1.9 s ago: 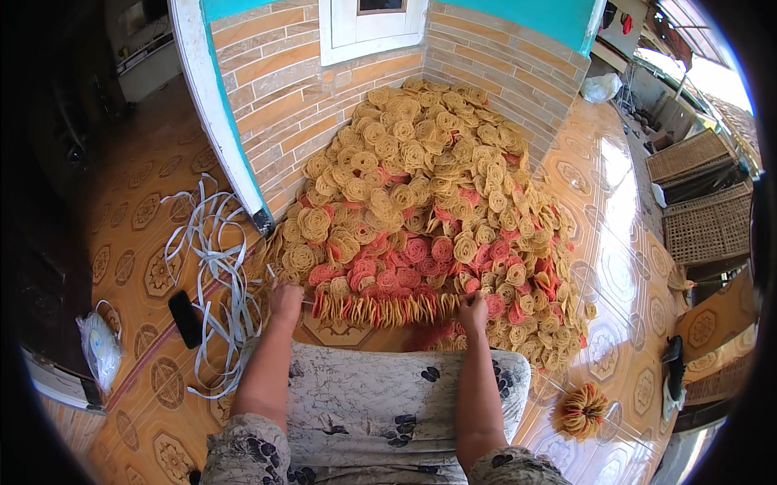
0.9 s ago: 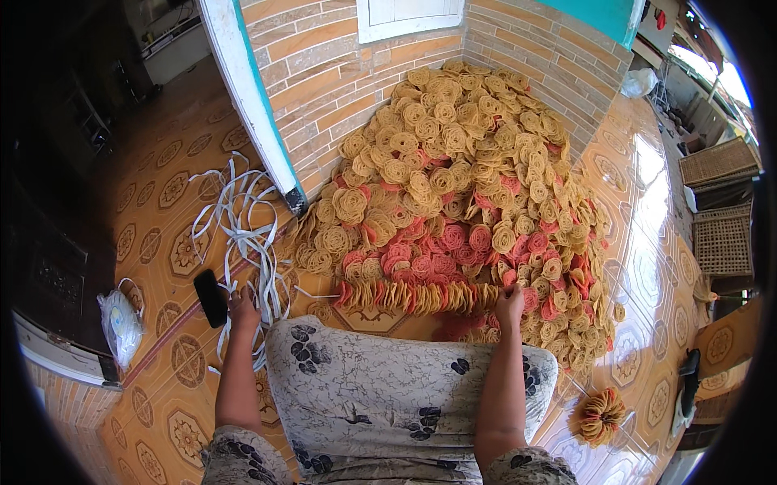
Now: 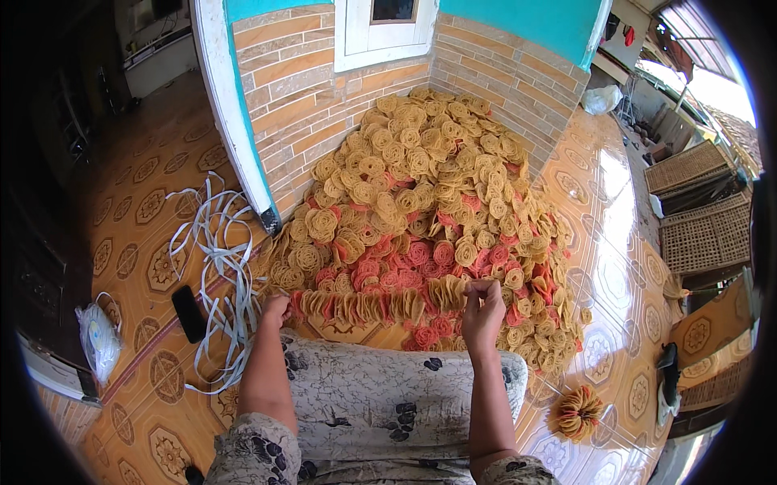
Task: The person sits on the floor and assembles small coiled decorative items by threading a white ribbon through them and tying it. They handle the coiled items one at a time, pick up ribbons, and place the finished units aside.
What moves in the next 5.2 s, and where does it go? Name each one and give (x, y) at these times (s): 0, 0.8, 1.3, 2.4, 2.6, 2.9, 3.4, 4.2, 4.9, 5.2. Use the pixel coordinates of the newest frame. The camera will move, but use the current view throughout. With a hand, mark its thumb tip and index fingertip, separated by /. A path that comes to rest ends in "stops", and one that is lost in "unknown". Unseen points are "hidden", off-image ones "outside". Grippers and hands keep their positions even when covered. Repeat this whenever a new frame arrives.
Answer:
ribbon-strung bunch of yellow and red coils: (376, 304) (388, 308) (387, 310) (405, 331) (406, 333) (396, 330) (406, 328) (415, 313) (422, 337) (410, 341)
left hand: (288, 297)/(289, 299) (314, 292)/(314, 291) (313, 294)/(314, 295) (403, 294)/(404, 288) (410, 300)/(406, 297) (411, 291)/(400, 303) (408, 298)/(396, 303) (390, 315)/(394, 322) (406, 310)/(405, 312) (404, 316)/(397, 311)
right hand: (471, 291)/(473, 291) (472, 301)/(467, 302) (472, 300)/(469, 305) (408, 294)/(412, 279) (412, 293)/(412, 293) (408, 311)/(405, 303) (410, 286)/(407, 293) (435, 303)/(437, 305) (421, 307)/(420, 304) (418, 312)/(417, 304)

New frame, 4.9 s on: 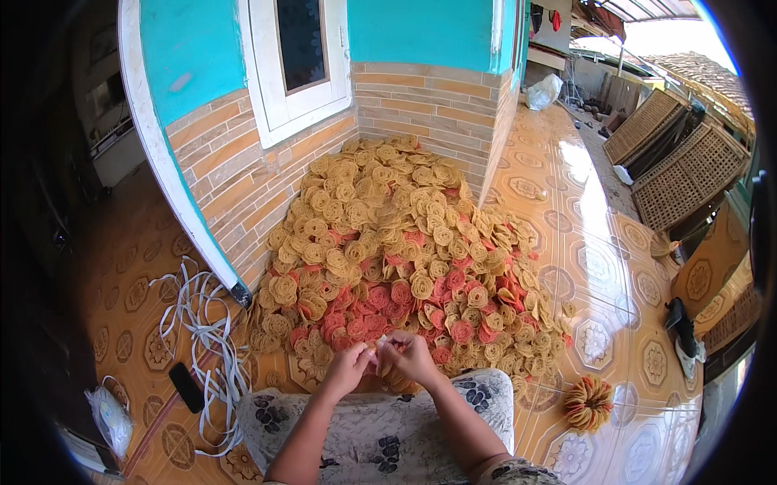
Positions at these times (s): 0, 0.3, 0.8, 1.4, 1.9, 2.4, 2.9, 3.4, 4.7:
ribbon-strung bunch of yellow and red coils: (391, 373) (378, 380) (369, 379) (391, 380) (389, 371) (369, 363) (358, 384) (567, 374) (599, 392)
left hand: (371, 352)/(371, 354) (372, 357)/(366, 354) (368, 354)/(363, 355) (379, 354)/(375, 358) (380, 390)/(374, 393) (341, 362)/(339, 367) (310, 379)/(321, 372) (376, 426)/(395, 381) unknown
right hand: (381, 346)/(380, 344) (377, 352)/(376, 345) (382, 352)/(383, 349) (381, 342)/(382, 350) (427, 324)/(432, 332) (409, 325)/(392, 341) (397, 348)/(366, 352) (597, 365)/(593, 353) (423, 396)/(424, 390)

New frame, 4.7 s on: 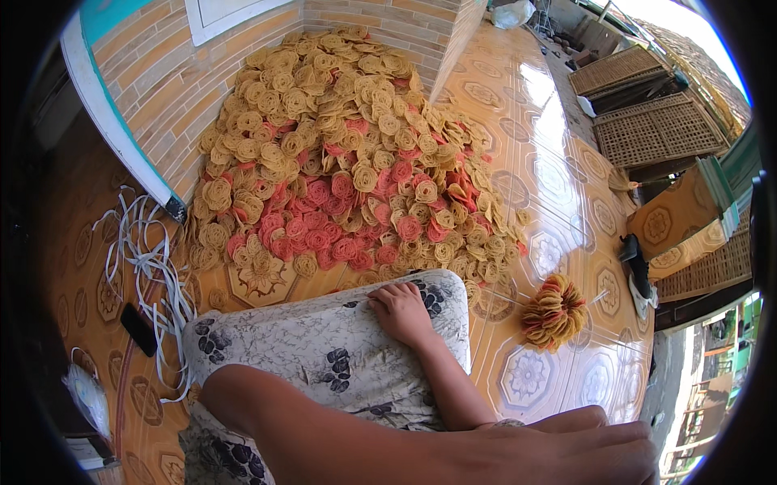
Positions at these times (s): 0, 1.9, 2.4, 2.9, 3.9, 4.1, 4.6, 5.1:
single white ribbon: hidden hidden hidden hidden (156, 299) (174, 284) (306, 251) (292, 292)
right hand: (371, 301)/(372, 294) (471, 435)/(477, 436) (476, 432)/(480, 435) (472, 428)/(477, 431) (447, 418)/(452, 419) (374, 376)/(369, 374) (318, 237)/(315, 240) (326, 255)/(329, 258)

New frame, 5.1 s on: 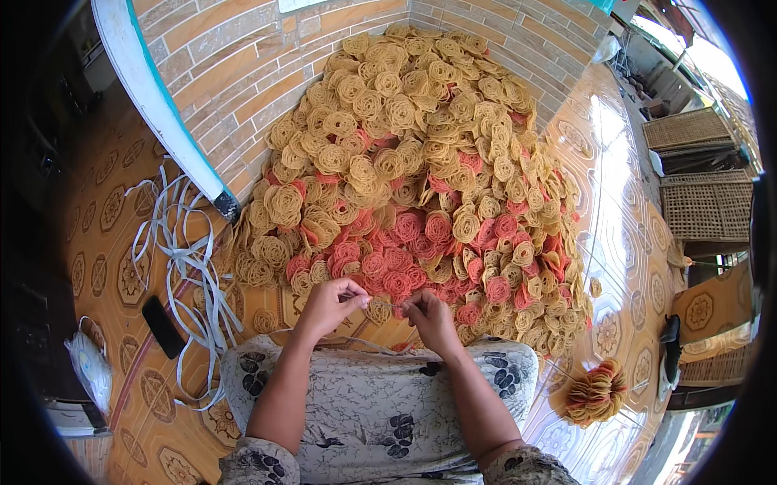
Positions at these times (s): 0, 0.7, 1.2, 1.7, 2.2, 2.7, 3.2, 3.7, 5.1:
single white ribbon: (358, 339) (370, 345) (379, 348) stops
left hand: (365, 299)/(365, 298) (384, 290)/(386, 294) (389, 300)/(389, 297) (389, 301)/(390, 297) (391, 303)/(392, 298) (391, 301)/(389, 301) (392, 302)/(389, 301) (393, 301)/(389, 303) (393, 315)/(394, 311)

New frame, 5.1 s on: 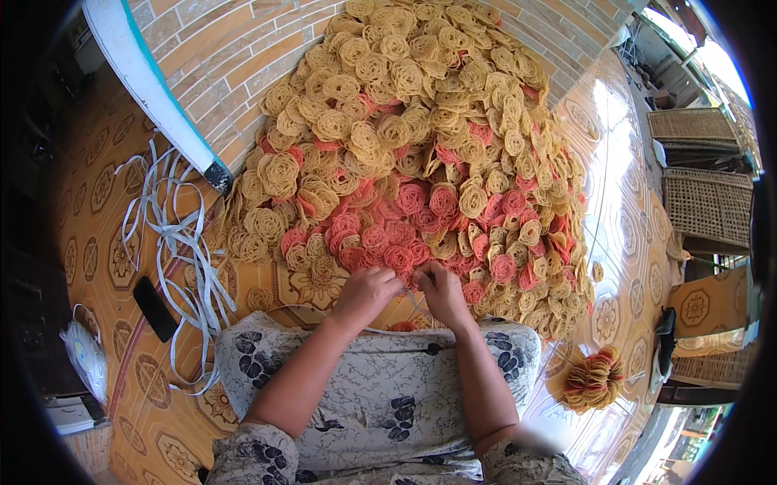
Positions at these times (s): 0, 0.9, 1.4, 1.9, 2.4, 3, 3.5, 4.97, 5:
single white ribbon: (374, 330) (375, 330) (375, 330) (374, 332) (371, 330) (371, 326) (379, 312) (389, 314) (389, 314)
left hand: (394, 293)/(395, 288) (395, 281)/(395, 276) (395, 280)/(396, 274) (394, 286)/(394, 287) (403, 275)/(403, 263) (396, 271)/(391, 273) (395, 266)/(395, 268) (398, 283)/(397, 284) (398, 283)/(397, 284)
right hand: (416, 276)/(420, 277) (404, 276)/(405, 280) (404, 272)/(401, 276) (403, 276)/(400, 277) (404, 278)/(400, 280) (405, 275)/(403, 274) (410, 269)/(412, 269) (408, 273)/(410, 275) (407, 273)/(410, 276)

